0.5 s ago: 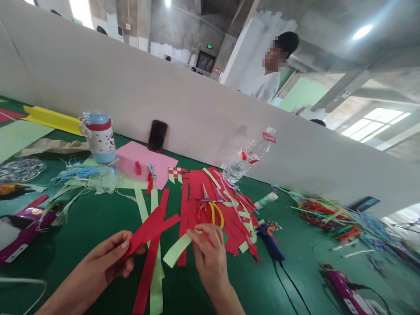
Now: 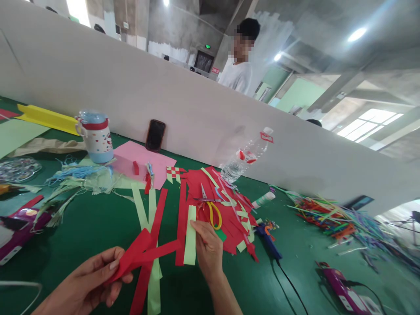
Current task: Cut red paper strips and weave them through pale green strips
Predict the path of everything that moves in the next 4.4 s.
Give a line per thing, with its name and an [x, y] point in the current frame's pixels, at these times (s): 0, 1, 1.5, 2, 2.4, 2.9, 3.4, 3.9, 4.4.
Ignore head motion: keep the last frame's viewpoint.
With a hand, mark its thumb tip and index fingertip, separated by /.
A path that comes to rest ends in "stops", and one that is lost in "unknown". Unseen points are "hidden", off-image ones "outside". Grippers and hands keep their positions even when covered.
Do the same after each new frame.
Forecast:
folded red paper strip: [135, 255] [136, 258] [144, 259] [158, 269] [170, 277] [163, 264] [155, 263] [158, 266] [165, 270]
folded pale green paper strip: [190, 236] [196, 237] [194, 239] [172, 259] [163, 258] [149, 264] [133, 235] [139, 233] [148, 229]
left hand: [125, 260]/[125, 261] [131, 261]/[131, 265] [135, 262]/[132, 268] unknown
right hand: [197, 229]/[188, 223] [199, 229]/[192, 224] [197, 230]/[190, 226] [178, 244]/[169, 237] [169, 244]/[160, 235] [162, 248]/[154, 243] [157, 253]/[158, 271] [150, 261]/[151, 271] [153, 257]/[154, 272]

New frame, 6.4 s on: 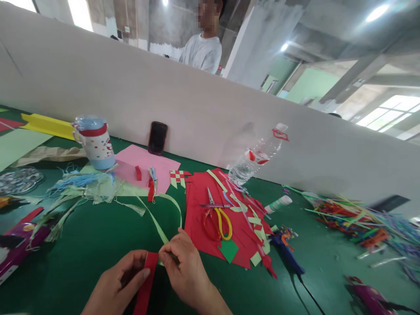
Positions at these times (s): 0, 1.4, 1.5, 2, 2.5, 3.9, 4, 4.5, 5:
folded red paper strip: [145, 289] [158, 309] [158, 309] [144, 297] [155, 304] [149, 280] [152, 294] [163, 314] [151, 276]
folded pale green paper strip: [160, 260] [137, 274] [151, 249] [148, 250] [148, 250] [144, 245] [150, 249] [162, 249] [184, 252]
left hand: [149, 267]/[152, 256] outside/[136, 296] outside/[136, 293] outside/[136, 292] outside/[137, 293] [132, 278]/[134, 283] [135, 281]/[137, 286] [138, 291]/[145, 285] [122, 274]/[129, 271]
right hand: [162, 251]/[159, 260] [132, 272]/[139, 270] [134, 264]/[137, 262] [144, 302]/[146, 284] [162, 272]/[156, 260] [161, 264]/[159, 255] [159, 267]/[157, 276] [145, 281]/[151, 286] [175, 254]/[182, 278]

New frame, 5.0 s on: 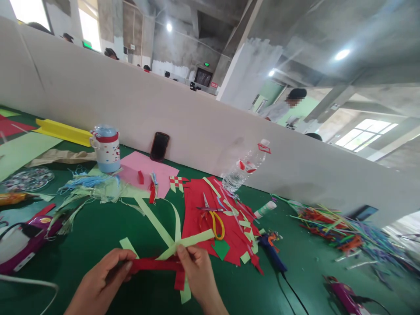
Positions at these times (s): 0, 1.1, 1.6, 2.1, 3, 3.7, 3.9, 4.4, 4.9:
folded red paper strip: [155, 264] [148, 246] [156, 242] [175, 256] [183, 259] [169, 256] [161, 254] [150, 256] [157, 272]
folded pale green paper strip: [184, 244] [189, 241] [177, 248] [170, 239] [158, 236] [142, 237] [131, 231] [142, 227] [159, 229]
left hand: [131, 260]/[135, 260] [131, 247]/[130, 248] [133, 249]/[131, 244] [157, 261]/[157, 247] [159, 255]/[157, 249] [154, 250]/[150, 242] [142, 245]/[140, 240] [145, 249]/[141, 248] [146, 246]/[148, 243]
right hand: [177, 243]/[182, 265] [186, 245]/[184, 244] [173, 255]/[172, 254] [166, 259]/[167, 248] [167, 263]/[162, 248] [165, 267]/[162, 248] [177, 263]/[179, 239] [148, 260]/[147, 249] [151, 249]/[145, 247]

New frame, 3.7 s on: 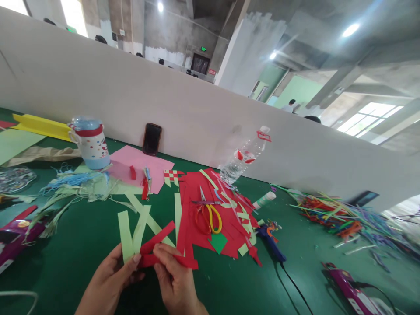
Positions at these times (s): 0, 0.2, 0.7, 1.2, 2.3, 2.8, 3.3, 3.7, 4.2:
folded red paper strip: [161, 255] [152, 252] [140, 256] [146, 273] [129, 276] [127, 278] [125, 278] [133, 248] [124, 284]
folded pale green paper strip: [131, 236] [119, 230] [131, 226] [150, 227] [89, 258] [87, 273] [90, 252] [109, 273] [149, 263]
left hand: [142, 250]/[141, 240] [130, 246]/[130, 238] [133, 250]/[131, 248] [134, 247]/[138, 241] [134, 259]/[137, 254] [135, 247]/[132, 255] [135, 249]/[135, 246] [133, 256]/[135, 247] [132, 252]/[134, 244]
right hand: [156, 266]/[151, 247] [169, 262]/[171, 237] [137, 261]/[137, 249] [139, 249]/[133, 247] [147, 244]/[140, 243] [147, 244]/[139, 246] [143, 246]/[140, 250] [120, 282]/[136, 234] [137, 265]/[137, 267]

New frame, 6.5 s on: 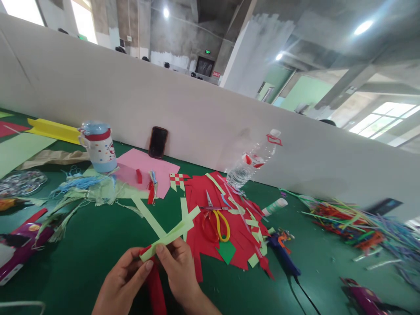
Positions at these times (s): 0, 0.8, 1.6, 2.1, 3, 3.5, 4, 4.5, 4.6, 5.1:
folded red paper strip: [155, 287] [157, 290] [161, 298] [160, 301] [157, 304] [156, 296] [161, 302] [137, 263] [131, 259] [128, 235]
folded pale green paper strip: [171, 235] [167, 237] [157, 252] [157, 256] [156, 259] [156, 259] [155, 260] [160, 249] [174, 235] [178, 237]
left hand: [152, 258]/[151, 253] [145, 260]/[146, 257] [146, 272]/[149, 260] [145, 279]/[145, 279] [146, 280]/[136, 292] [142, 281]/[141, 267] [134, 286]/[142, 274] [117, 254]/[119, 243] [113, 249]/[115, 237] [138, 257]/[132, 235]
right hand: [158, 243]/[156, 244] [153, 249]/[151, 253] [159, 241]/[155, 256] [167, 235]/[157, 248] [177, 229]/[169, 248] [180, 225]/[171, 239] [176, 225]/[170, 241] [184, 219]/[179, 235] [196, 215]/[191, 227] [199, 215]/[194, 227]

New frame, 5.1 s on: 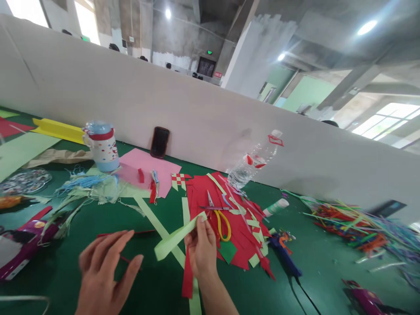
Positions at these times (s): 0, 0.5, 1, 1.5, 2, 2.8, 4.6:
folded pale green paper strip: [179, 235] [167, 244] [165, 245] [165, 246] [168, 242] [163, 246] [164, 255]
left hand: [140, 255]/[134, 233] [149, 257]/[154, 261] [149, 259]/[152, 270] [146, 260]/[151, 267] stops
right hand: [201, 214]/[195, 226] [189, 221]/[180, 235] [187, 222]/[181, 239] [188, 221]/[181, 237] [149, 257]/[148, 262] [178, 225]/[173, 235] [183, 224]/[179, 236]

